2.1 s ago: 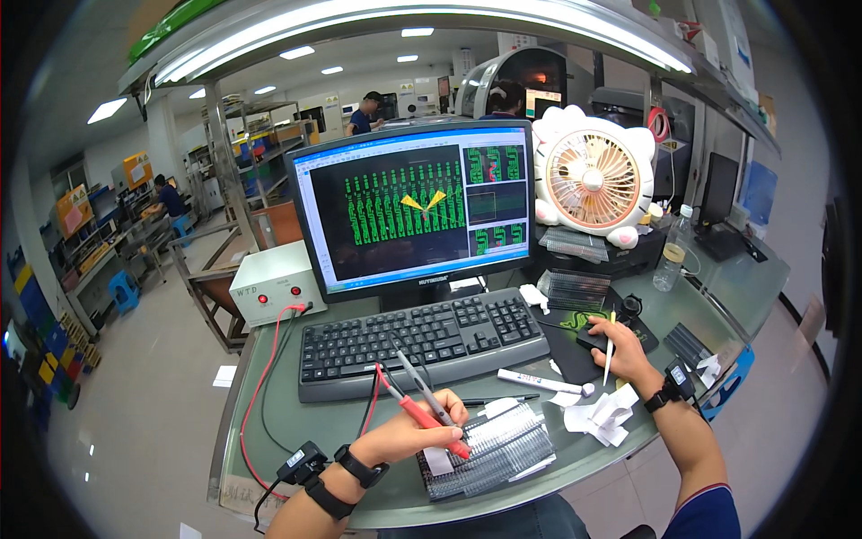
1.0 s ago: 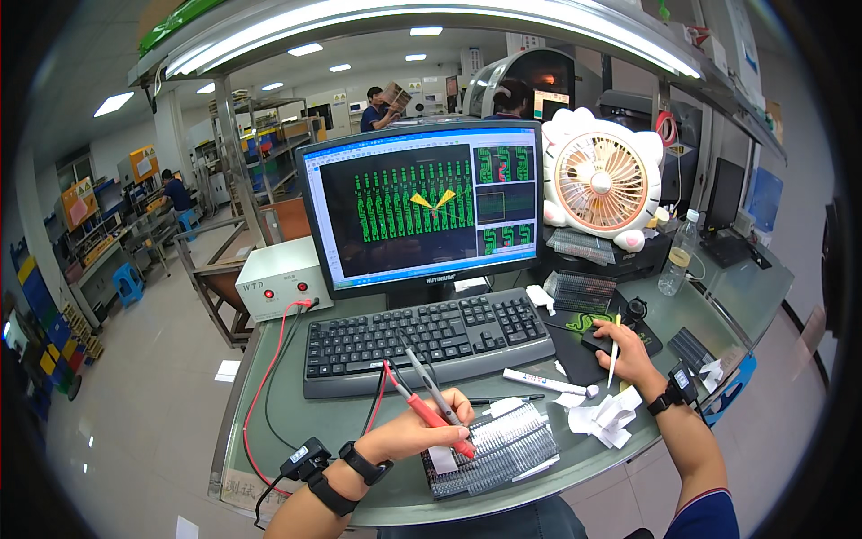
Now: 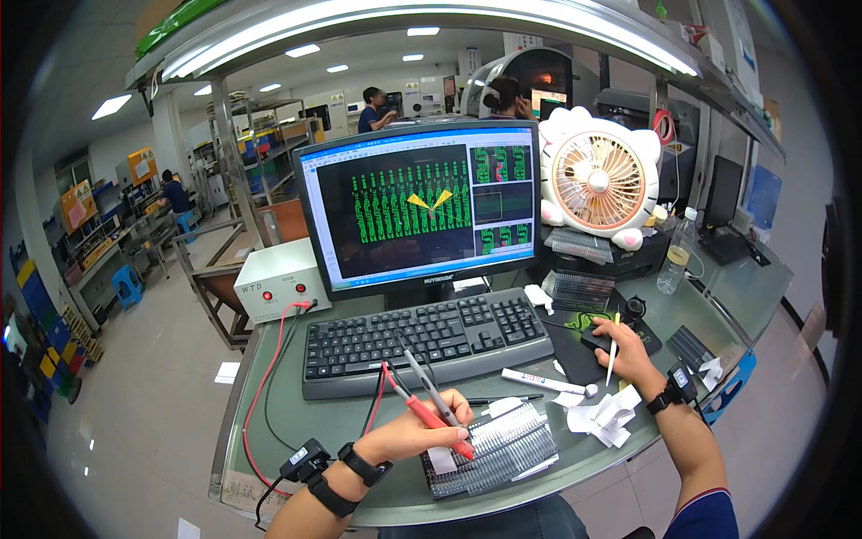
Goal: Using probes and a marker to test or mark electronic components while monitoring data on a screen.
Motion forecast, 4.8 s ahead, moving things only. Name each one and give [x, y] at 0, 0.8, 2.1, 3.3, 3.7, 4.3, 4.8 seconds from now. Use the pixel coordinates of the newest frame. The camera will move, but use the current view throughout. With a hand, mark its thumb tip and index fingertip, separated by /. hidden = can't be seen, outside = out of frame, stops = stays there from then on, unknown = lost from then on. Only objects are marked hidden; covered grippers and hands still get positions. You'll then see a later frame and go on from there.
red test probe: [434, 423] [435, 424] [393, 403] [370, 377] [378, 407] [365, 406] [411, 444]
gray test probe: [432, 389] [430, 390] [539, 406] [362, 352] [387, 369] [382, 371] [431, 405]
white and yellow craft knife: [613, 350] [611, 348] [552, 403] [537, 355] [501, 356] [521, 487] [488, 432]
black circuit panel with white label: [488, 442] [488, 442] [488, 442] [496, 384] [472, 358] [482, 452] [487, 461]
right hand: [600, 354]/[600, 335] [599, 353]/[599, 333] [517, 431]/[532, 423] [495, 355]/[491, 347] [490, 358]/[489, 346] [506, 478]/[495, 464] [442, 431]/[439, 408]

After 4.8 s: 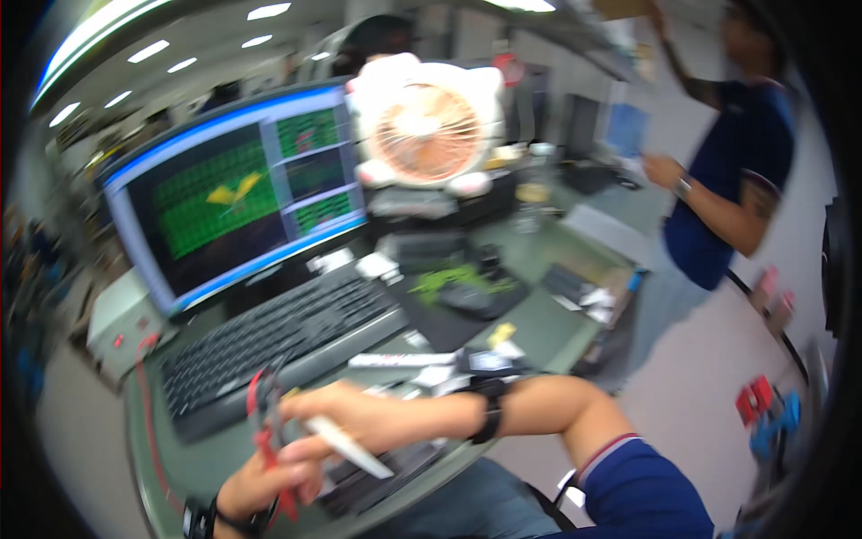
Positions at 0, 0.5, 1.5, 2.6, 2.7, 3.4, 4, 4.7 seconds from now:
red test probe: [276, 474] [246, 446] [268, 455] [276, 459] [276, 459] [274, 459] [278, 457] [292, 456]
gray test probe: [275, 429] [316, 403] [382, 415] [386, 420] [385, 420] [387, 412] [385, 411] [380, 410]
white and yellow craft knife: [343, 443] [352, 410] [395, 411] stops
left hand: [299, 472]/[298, 491] [249, 422]/[270, 436] [310, 466]/[289, 448] [317, 470]/[293, 455] [317, 469]/[291, 455] [316, 470]/[290, 453] [319, 467]/[291, 452] [332, 462]/[307, 448]
right hand: [291, 457]/[284, 429] [302, 412]/[316, 400] [362, 440]/[370, 428] [367, 452]/[373, 431] [367, 451]/[374, 430] [366, 440]/[373, 428] stops

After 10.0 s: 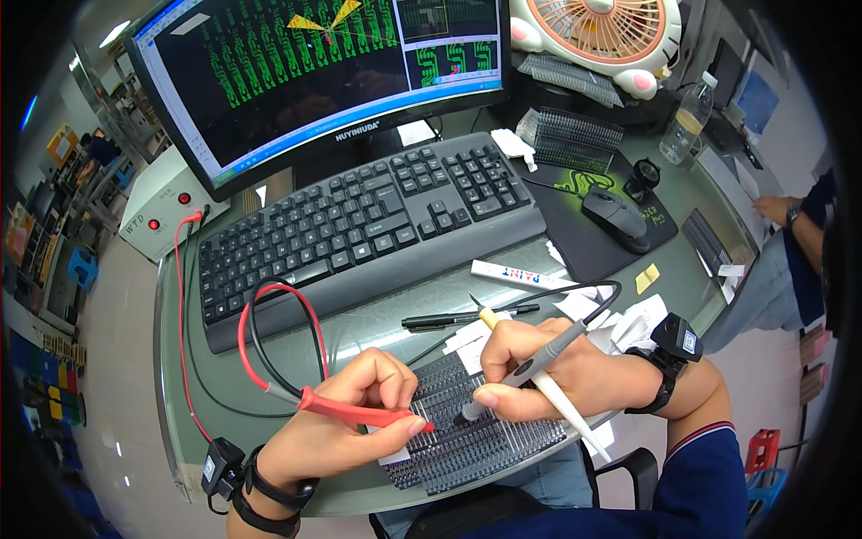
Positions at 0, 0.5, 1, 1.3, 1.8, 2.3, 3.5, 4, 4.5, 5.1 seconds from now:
red test probe: [365, 415] [364, 412] [357, 400] [361, 397] [367, 390] [374, 385] [361, 389] [379, 380] stops
gray test probe: [525, 369] [525, 366] [524, 364] [524, 361] [473, 196] [500, 193] [339, 337] [363, 329] [362, 321] [357, 326]
white and yellow craft knife: [543, 381] [543, 378] [543, 377] [544, 375] [513, 249] [537, 246] [643, 279] [625, 237] stops
left hand: [423, 425]/[388, 404] [422, 423]/[387, 401] [417, 413]/[381, 389] [423, 411]/[387, 388] [417, 408]/[385, 384] [421, 401]/[392, 381] [414, 404]/[396, 383] [428, 397]/[415, 380] stops
right hand: [480, 407]/[500, 379] [480, 404]/[501, 378] [483, 400]/[500, 379] [485, 394]/[501, 375] [478, 229]/[495, 219] [489, 218]/[496, 217] [571, 265]/[554, 279] [602, 236]/[605, 206] stops

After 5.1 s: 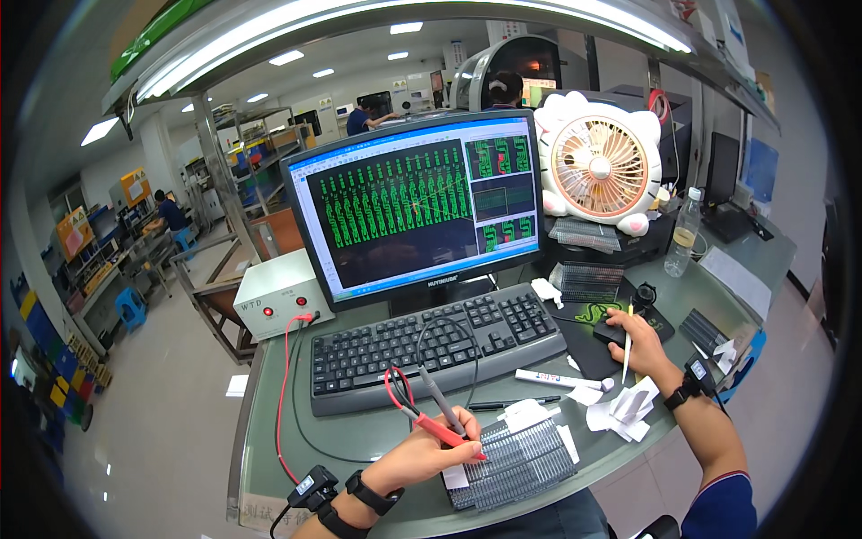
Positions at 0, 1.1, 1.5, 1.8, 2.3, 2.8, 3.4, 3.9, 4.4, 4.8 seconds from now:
red test probe: [448, 437] [451, 437] [450, 437] [450, 437] [448, 436] [447, 437] [442, 445] [435, 446] stops
gray test probe: [442, 402] [444, 401] [443, 399] [442, 402] [441, 402] [439, 400] [546, 378] [545, 421] stops
white and yellow craft knife: [628, 344] [628, 346] [628, 346] [628, 345] [628, 343] [615, 352] [559, 395] [554, 426] stops
left hand: [480, 445]/[471, 440] [484, 447]/[474, 440] [483, 446]/[471, 441] [481, 446]/[471, 441] [481, 445]/[471, 439] [480, 449]/[470, 438] [481, 453]/[479, 424] [473, 458]/[465, 434] [465, 463]/[449, 439] [467, 463]/[451, 440]

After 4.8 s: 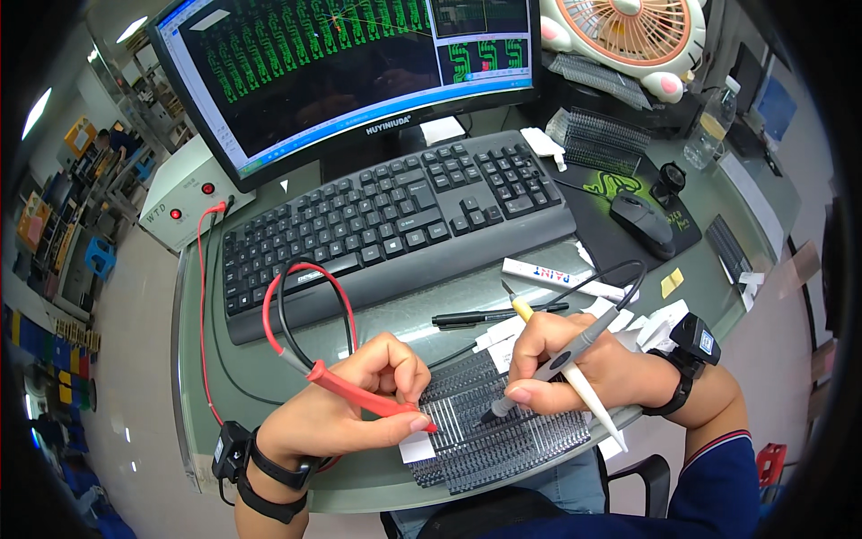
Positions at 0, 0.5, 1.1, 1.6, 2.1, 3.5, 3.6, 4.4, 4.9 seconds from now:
red test probe: [370, 402] [377, 403] [384, 406] [381, 402] [390, 404] [401, 391] [401, 391] [395, 403] [392, 403]
left hand: [429, 426]/[403, 391] [435, 427]/[408, 392] [441, 427]/[408, 392] [440, 421]/[405, 383] [446, 420]/[411, 384] [452, 407]/[417, 382] stops
right hand: [512, 403]/[526, 378] [511, 404]/[525, 379] [507, 405]/[525, 380] [511, 399]/[528, 374] [510, 402]/[528, 378] [503, 385]/[516, 365] [503, 385]/[517, 367] [511, 396]/[523, 374] [511, 404]/[531, 384]

